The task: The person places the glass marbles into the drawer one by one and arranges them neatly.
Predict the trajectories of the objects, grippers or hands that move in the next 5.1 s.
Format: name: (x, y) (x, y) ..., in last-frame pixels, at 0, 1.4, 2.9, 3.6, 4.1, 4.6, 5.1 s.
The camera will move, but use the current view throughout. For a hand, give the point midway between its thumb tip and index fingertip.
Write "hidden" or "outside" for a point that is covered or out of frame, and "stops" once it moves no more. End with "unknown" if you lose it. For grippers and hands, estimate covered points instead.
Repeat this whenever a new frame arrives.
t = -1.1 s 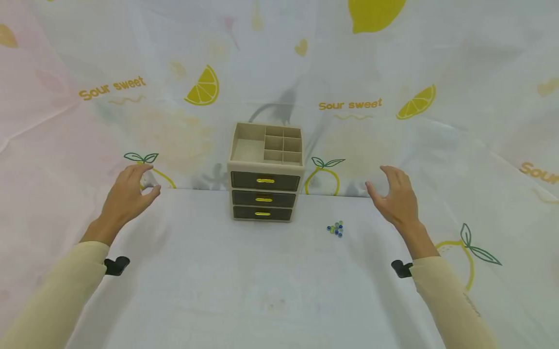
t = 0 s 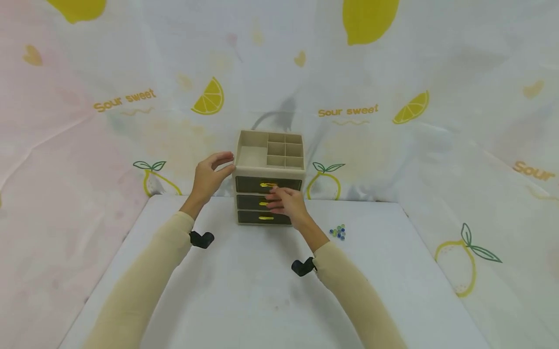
translucent gray drawer with gold handle: (268, 183) (267, 196) (267, 209) stops
right hand: (266, 190) (262, 204) (267, 223) (330, 207) (343, 209) (341, 222) (338, 225)

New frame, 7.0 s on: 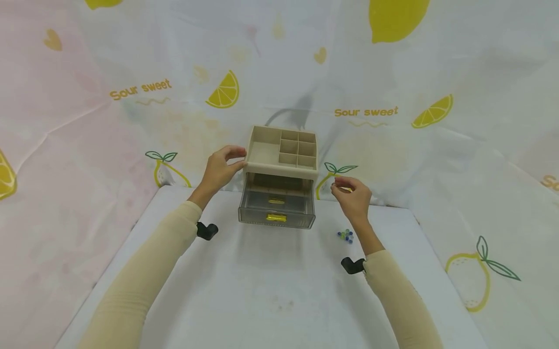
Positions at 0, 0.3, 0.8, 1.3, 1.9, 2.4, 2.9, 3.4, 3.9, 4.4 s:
clear glass marble: (334, 184) (313, 179) (274, 190) (250, 198) (246, 205) (245, 206) hidden hidden hidden hidden
right hand: (330, 182) (311, 179) (269, 191) (244, 198) (241, 207) (241, 208) (242, 207) (282, 184) (332, 190) (343, 218)

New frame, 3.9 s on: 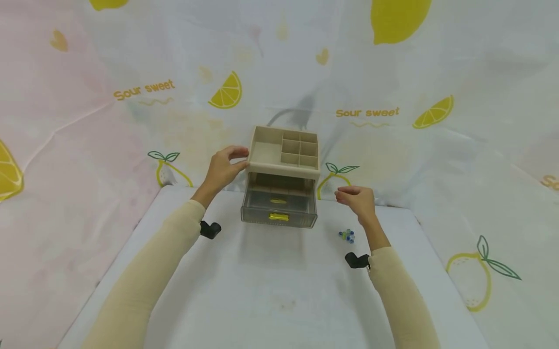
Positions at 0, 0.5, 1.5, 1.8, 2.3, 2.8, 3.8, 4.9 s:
clear glass marble: (348, 230) (348, 230) (348, 230) (348, 229) (350, 221) (343, 209) (318, 186) (253, 199)
right hand: (333, 190) (344, 218) (345, 229) (346, 228) (347, 220) (339, 208) (315, 184) (248, 198)

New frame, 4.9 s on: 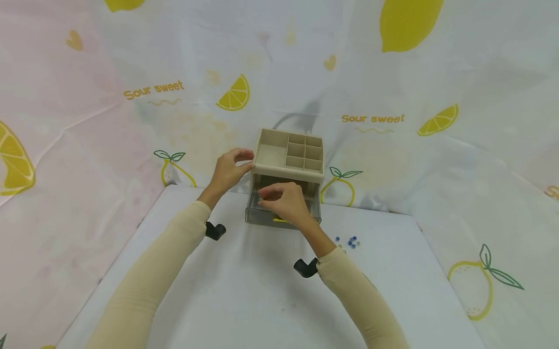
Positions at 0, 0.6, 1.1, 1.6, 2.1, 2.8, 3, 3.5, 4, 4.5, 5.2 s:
right hand: (253, 199) (250, 206) (250, 209) (251, 210) (268, 195) (340, 190) (351, 202) (353, 226) (355, 239) (353, 242) (351, 241)

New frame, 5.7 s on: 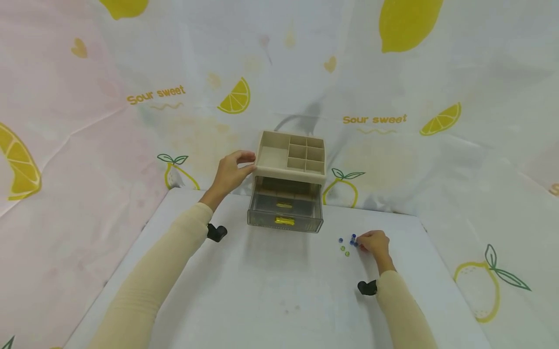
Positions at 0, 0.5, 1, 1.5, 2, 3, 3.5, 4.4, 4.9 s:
clear glass marble: (358, 240) (358, 239) (358, 221) (347, 196) (322, 185) (275, 199) (268, 207) (265, 212) hidden
right hand: (356, 242) (356, 239) (356, 219) (344, 195) (318, 185) (270, 200) (263, 208) (261, 213) (275, 195)

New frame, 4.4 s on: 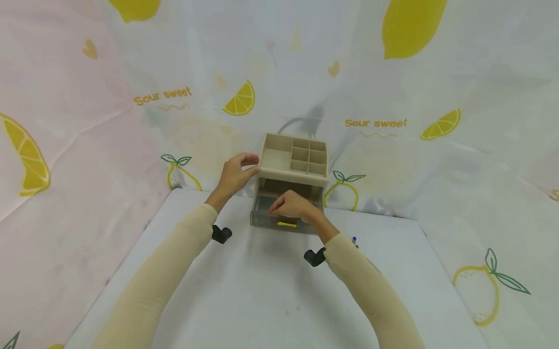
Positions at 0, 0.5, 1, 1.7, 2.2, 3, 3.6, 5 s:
blue glass marble: (355, 238) (355, 238) (355, 238) (355, 238) (355, 238) (354, 238) (355, 236) (330, 185)
right hand: (264, 214) (278, 196) (338, 189) (352, 228) (352, 236) (353, 239) (352, 234) (323, 185)

